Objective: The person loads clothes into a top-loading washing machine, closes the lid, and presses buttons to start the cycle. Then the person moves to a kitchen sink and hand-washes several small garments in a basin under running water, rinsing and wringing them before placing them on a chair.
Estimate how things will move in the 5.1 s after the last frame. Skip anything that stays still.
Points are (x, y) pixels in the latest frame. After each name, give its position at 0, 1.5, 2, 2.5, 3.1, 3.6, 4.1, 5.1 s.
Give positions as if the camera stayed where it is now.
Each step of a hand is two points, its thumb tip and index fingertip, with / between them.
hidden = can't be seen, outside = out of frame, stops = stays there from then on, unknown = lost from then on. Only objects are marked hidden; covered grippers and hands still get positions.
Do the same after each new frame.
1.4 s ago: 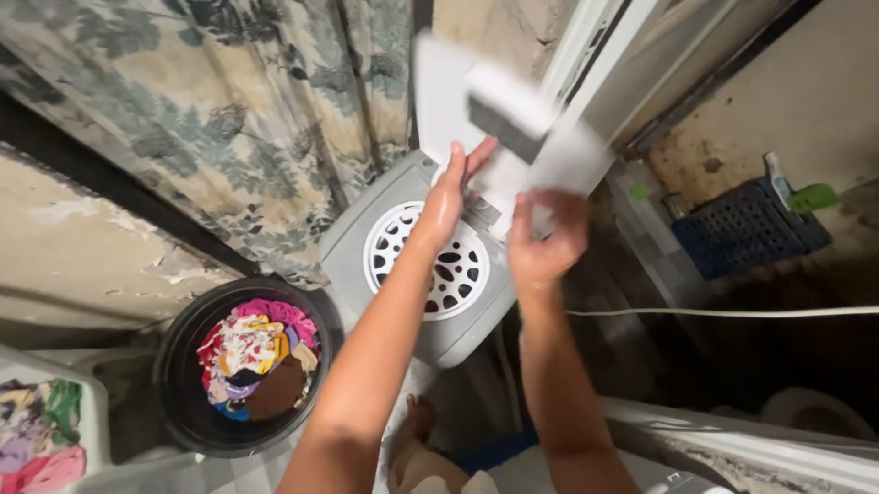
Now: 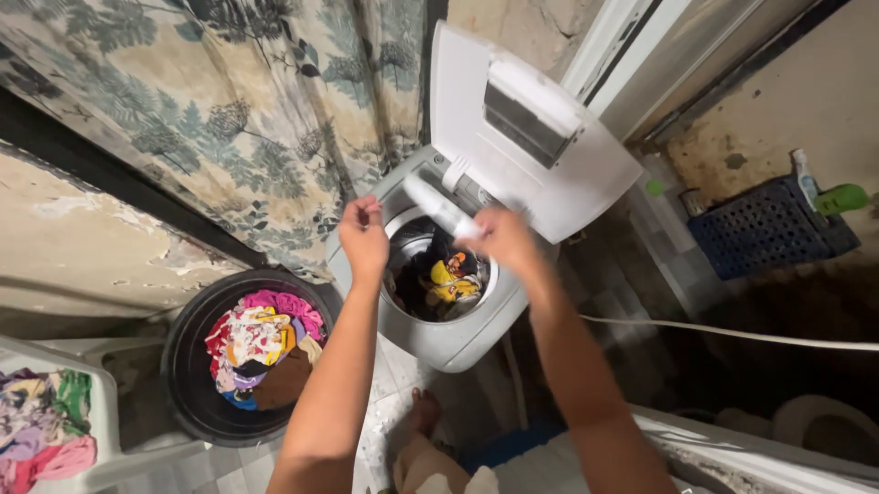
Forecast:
round white perforated inner cover: (442, 209) (506, 195) stops
bundle of black, yellow and white clothes: (442, 279) (461, 276) (446, 275) (445, 250) (458, 266) (462, 267) (458, 271) (459, 250)
left hand: (374, 204)/(373, 202) (443, 230)/(462, 204) (420, 247)/(427, 236) (434, 235)/(424, 242) (442, 273)/(438, 250) (445, 286)/(440, 257) (451, 299)/(423, 240) (445, 257)/(428, 237)
right hand: (459, 247)/(476, 234) (418, 282)/(417, 253) (446, 261)/(432, 244) (461, 252)/(462, 226) (490, 271)/(483, 269) (493, 264)/(480, 261) (473, 267)/(474, 266) (497, 227)/(510, 226)

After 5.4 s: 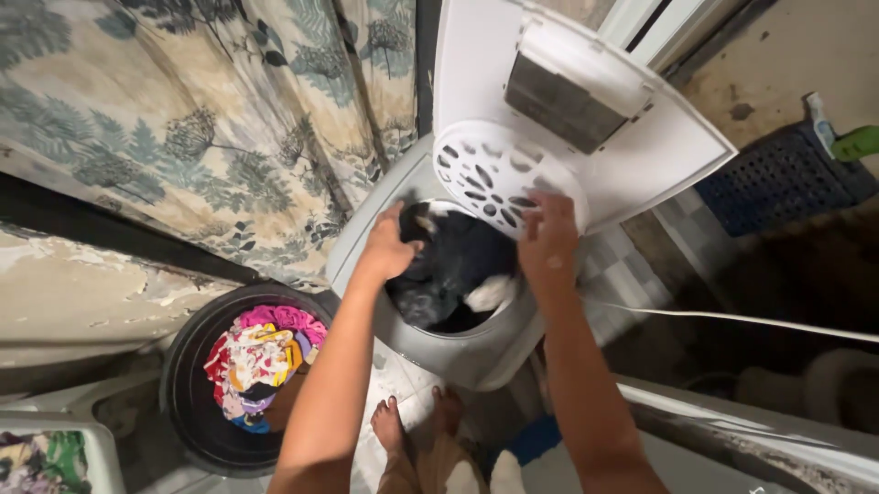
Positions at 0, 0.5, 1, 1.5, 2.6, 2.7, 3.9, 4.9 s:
white washer lid with window: (570, 113) (570, 113) (581, 108) (462, 222) (442, 247) stops
round white perforated inner cover: (505, 176) (483, 185) (473, 267) (453, 324) hidden hidden hidden hidden
left hand: (421, 247)/(397, 203) (455, 174)/(420, 115) (616, 135)/(626, 4) (441, 289)/(443, 258) (447, 350)/(434, 316) (448, 344)/(434, 316) (452, 350)/(443, 334) (452, 353)/(445, 339)
right hand: (533, 216)/(531, 196) (512, 200)/(539, 173) (427, 328)/(412, 314) (584, 303)/(558, 275) (459, 334)/(470, 301) (462, 330)/(471, 300) stops

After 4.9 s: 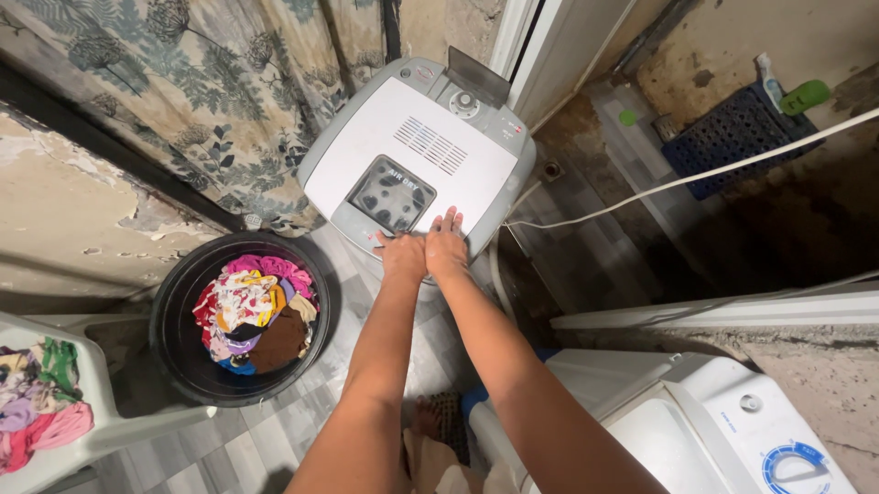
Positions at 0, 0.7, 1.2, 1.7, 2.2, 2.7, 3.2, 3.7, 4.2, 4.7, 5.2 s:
left hand: (419, 254)/(414, 246) (418, 256)/(413, 248) (419, 252)/(417, 246) (420, 249)/(414, 242) (419, 252)/(416, 247) (419, 252)/(414, 244) (419, 248)/(414, 241) (333, 298)/(319, 303) outside outside outside
right hand: (432, 236)/(441, 215) (432, 238)/(441, 215) (431, 238)/(442, 215) (436, 236)/(442, 214) (435, 236)/(442, 213) (436, 237)/(442, 214) (430, 236)/(442, 212) (354, 284)/(354, 280) outside outside outside

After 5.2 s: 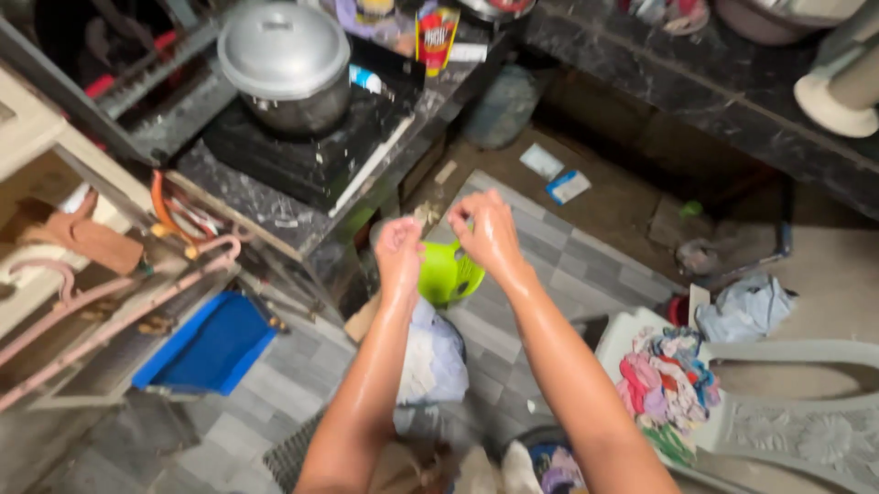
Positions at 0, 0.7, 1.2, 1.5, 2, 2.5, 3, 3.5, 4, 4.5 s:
red-edged patterned pot holder: hidden outside outside outside outside outside (295, 29) outside (276, 35) (280, 39)
domed aluminium pot lid: (283, 48) (283, 48) (283, 48) (283, 48) (283, 48) (283, 48) (292, 75) (270, 39) (281, 73) (285, 79)
left hand: (417, 226)/(415, 225) (520, 144)/(516, 143) (525, 109)/(526, 109) (521, 57)/(510, 55) (510, 2)/outside outside (312, 90)/(294, 100) (271, 54)/(254, 49) (255, 33)/(236, 32) (265, 61)/(249, 60)
right hand: (450, 216)/(455, 214) (548, 145)/(550, 140) (550, 98)/(554, 85) (550, 33)/(559, 23) outside outside (313, 8)/outside outside (302, 14)/outside (306, 18)/outside

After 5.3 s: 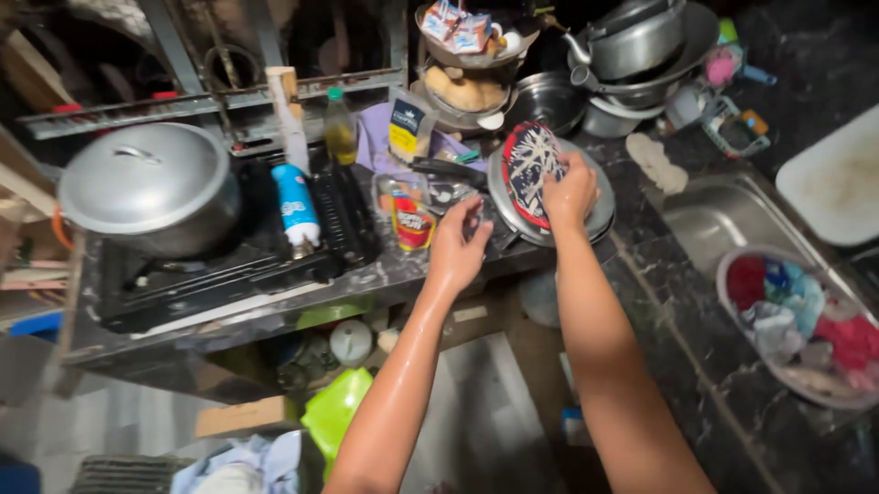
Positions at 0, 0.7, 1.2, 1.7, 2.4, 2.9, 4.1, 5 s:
red-edged patterned pot holder: (533, 172) (564, 194) stops
black stove knob: hidden (341, 281) (332, 271) stops
left hand: (488, 226)/(477, 198) (383, 309)/(378, 305) (323, 313)/(313, 298) (330, 310)/(318, 294) (334, 308)/(322, 293) (335, 311)/(323, 294) stops
right hand: (545, 177)/(559, 160) (387, 288)/(401, 293) (322, 277)/(341, 277) stops

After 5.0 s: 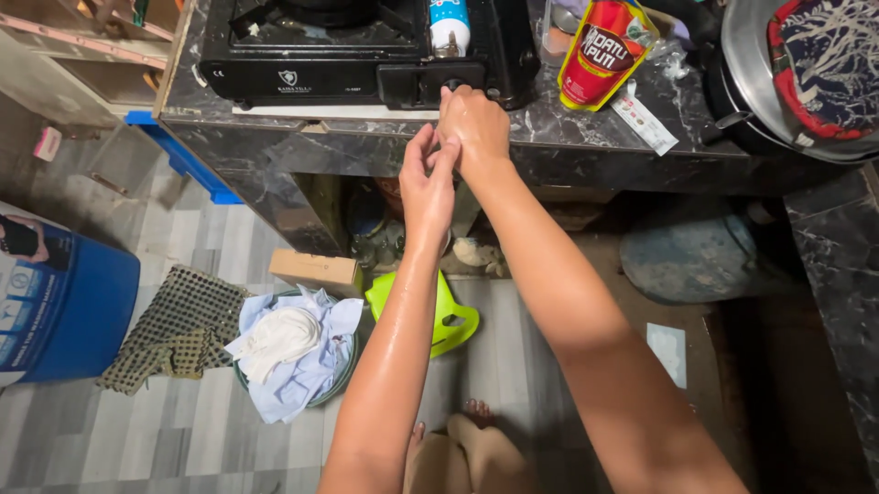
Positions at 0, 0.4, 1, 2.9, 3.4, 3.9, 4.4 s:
left hand: (452, 141)/(431, 127) (456, 136)/(438, 122) (442, 128)/(424, 119) outside outside outside outside
right hand: (445, 90)/(461, 107) (444, 90)/(461, 109) (451, 91)/(476, 123) outside outside outside outside

